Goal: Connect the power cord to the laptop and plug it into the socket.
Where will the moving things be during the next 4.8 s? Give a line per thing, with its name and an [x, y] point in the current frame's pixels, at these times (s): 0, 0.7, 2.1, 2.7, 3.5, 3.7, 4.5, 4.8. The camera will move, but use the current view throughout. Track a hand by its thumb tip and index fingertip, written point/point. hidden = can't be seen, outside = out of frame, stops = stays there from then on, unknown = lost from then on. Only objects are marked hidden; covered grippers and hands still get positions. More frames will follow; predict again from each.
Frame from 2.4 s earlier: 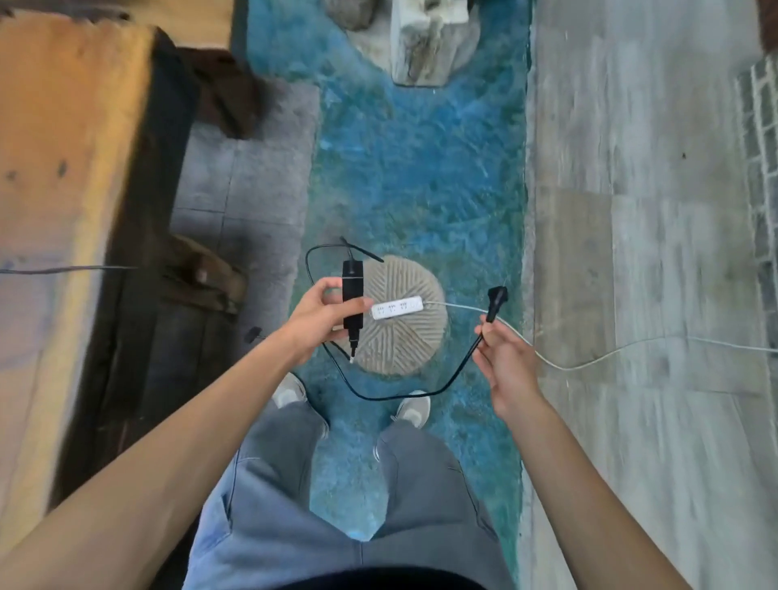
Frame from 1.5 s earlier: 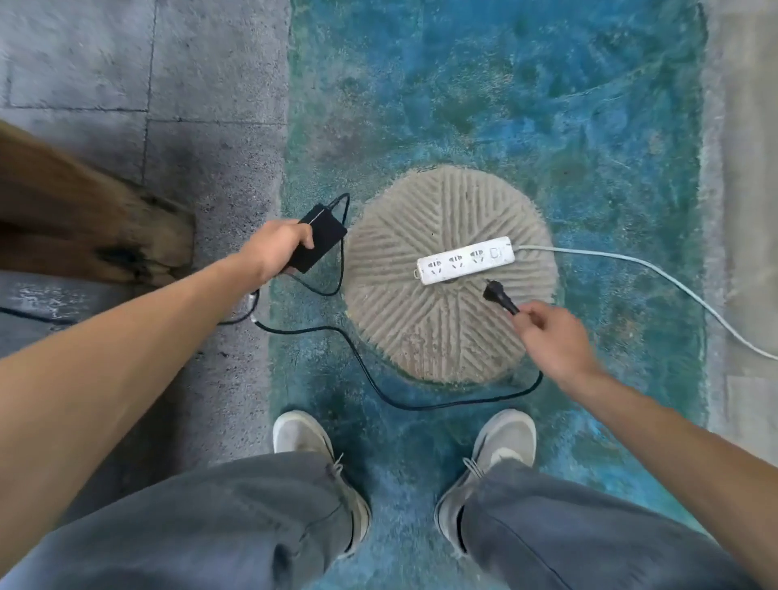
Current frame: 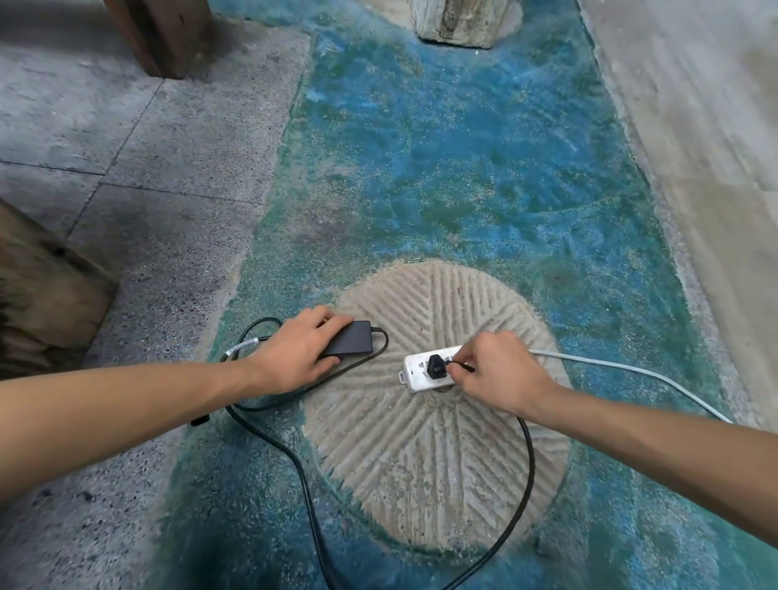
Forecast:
left hand: [339, 360]/[350, 316] [349, 390]/[359, 334] [361, 394]/[365, 335] [363, 394]/[370, 333] [378, 395]/[404, 341] [413, 421]/[429, 330] unknown
right hand: [451, 363]/[456, 366] [433, 376]/[429, 351] [444, 373]/[425, 354] [432, 378]/[421, 352] [472, 384]/[454, 321] [540, 398]/[506, 310] unknown

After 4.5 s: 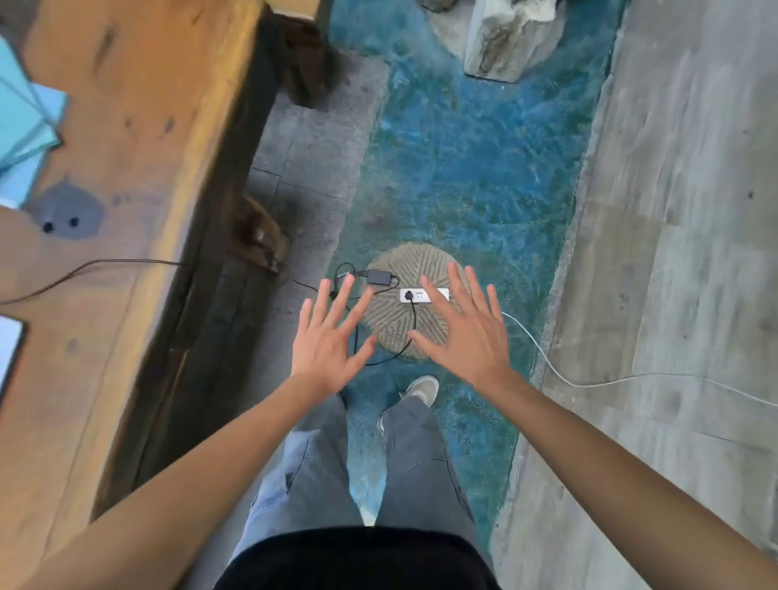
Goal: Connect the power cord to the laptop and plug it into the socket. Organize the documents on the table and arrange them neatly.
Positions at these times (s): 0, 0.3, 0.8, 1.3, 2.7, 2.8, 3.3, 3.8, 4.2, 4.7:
stack of teal booklets: [19, 122] [19, 122] [19, 122] [19, 122] [19, 122] outside outside outside outside outside
left hand: [373, 336]/[365, 291] [364, 342]/[347, 296] [246, 317]/[201, 280] [83, 197]/[38, 180] outside outside outside outside outside outside
right hand: [412, 329]/[428, 274] [400, 326]/[416, 263] [304, 294]/[293, 226] [145, 202]/[133, 149] outside outside outside outside outside outside

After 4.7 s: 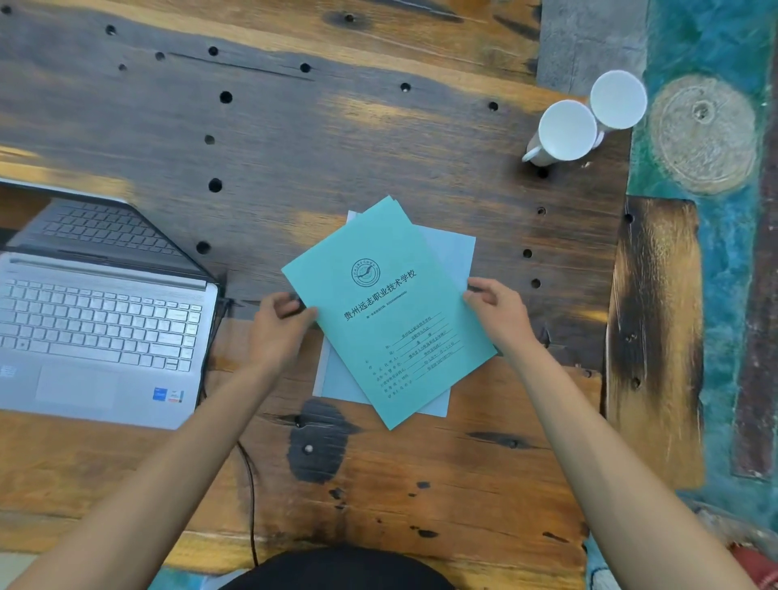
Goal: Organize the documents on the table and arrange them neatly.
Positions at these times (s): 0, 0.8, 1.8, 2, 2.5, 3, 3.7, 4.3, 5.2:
stack of teal booklets: [389, 313] [396, 327] [392, 327] [395, 331] [387, 394] [377, 445] [372, 432] [380, 401] [380, 403]
left hand: [315, 308]/[293, 298] [350, 260]/[354, 232] [358, 282]/[358, 255] [363, 293]/[361, 262] [311, 413]/[317, 353] [271, 486]/[276, 442] [271, 474]/[282, 429] [302, 453]/[300, 401] [287, 442]/[289, 389]
right hand: [469, 292]/[468, 283] [451, 383]/[452, 373] [448, 332]/[465, 318] [447, 327]/[463, 317] [475, 400]/[484, 357] [465, 488]/[472, 458] [447, 480]/[450, 459] [434, 460]/[449, 419] [460, 447]/[474, 419]

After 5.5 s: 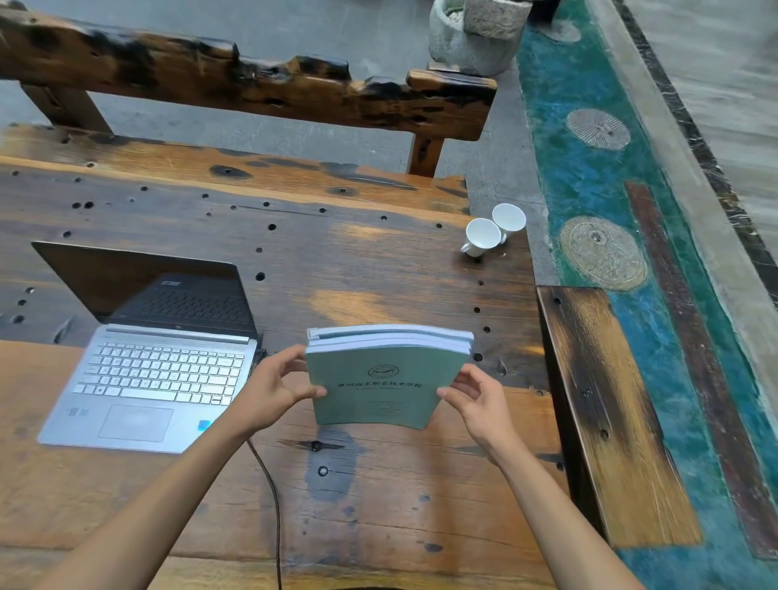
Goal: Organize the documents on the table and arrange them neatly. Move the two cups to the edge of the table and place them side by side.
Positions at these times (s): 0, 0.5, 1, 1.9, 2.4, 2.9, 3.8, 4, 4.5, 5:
stack of teal booklets: [384, 377] [378, 380] [379, 383] [362, 420] [363, 429] [359, 425] [343, 408] stops
white cup: [481, 237] [481, 237] [481, 237] [481, 237] [481, 237] [481, 237] [481, 237] [482, 235] [472, 240] [469, 324]
white cup: [508, 220] [508, 220] [508, 220] [508, 220] [508, 220] [508, 220] [508, 220] [507, 218] [521, 226] [556, 312]
left hand: [326, 393]/[325, 354] [325, 396]/[322, 355] [323, 400]/[322, 356] [323, 380]/[319, 373] [323, 390]/[322, 389] [325, 380]/[319, 375] [490, 255]/[467, 214] [489, 253]/[477, 221] [481, 258]/[469, 227] [483, 347]/[460, 310]
right hand: [440, 394]/[442, 372] [435, 398]/[436, 377] [433, 401]/[434, 375] [410, 406]/[411, 403] [412, 415]/[412, 417] [416, 399]/[421, 407] [501, 221]/[536, 209] [493, 215]/[520, 206] [507, 222]/[528, 214] [537, 313]/[558, 294]

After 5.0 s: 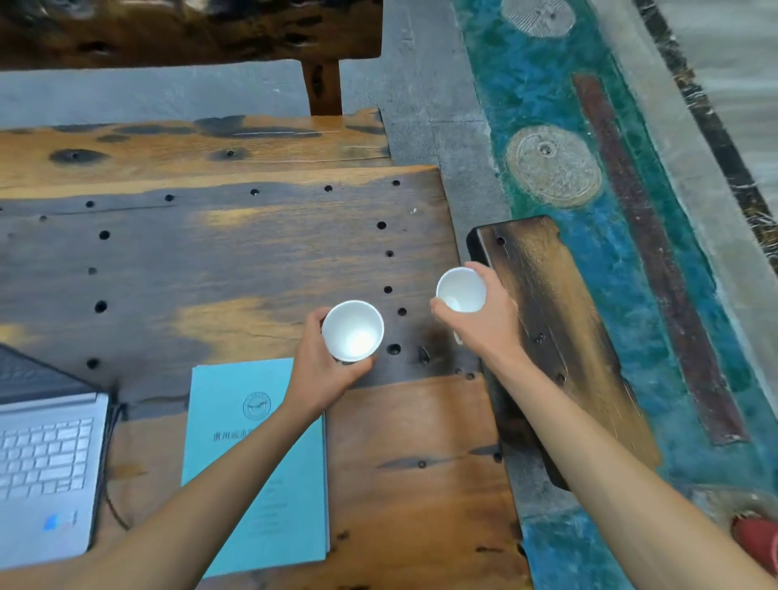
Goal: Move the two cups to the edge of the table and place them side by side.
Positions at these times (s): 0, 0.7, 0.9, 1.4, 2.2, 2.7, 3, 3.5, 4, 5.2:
white cup: [353, 331] [385, 419] [386, 424] [392, 432] [402, 488] [418, 575] outside outside outside outside
white cup: [461, 293] [463, 416] [460, 420] [458, 424] [484, 464] [506, 540] outside outside outside outside
left hand: [374, 359]/[338, 315] [414, 440]/[367, 408] [418, 444]/[368, 412] [426, 451]/[374, 423] [438, 508]/[383, 476] outside/[398, 563] outside outside outside outside
right hand: [434, 302]/[463, 267] [438, 433]/[464, 390] [437, 434]/[463, 392] [436, 440]/[462, 398] [464, 483]/[489, 436] [482, 562]/[508, 508] outside/[518, 566] outside/[522, 588] outside/[539, 581] outside/[515, 566]

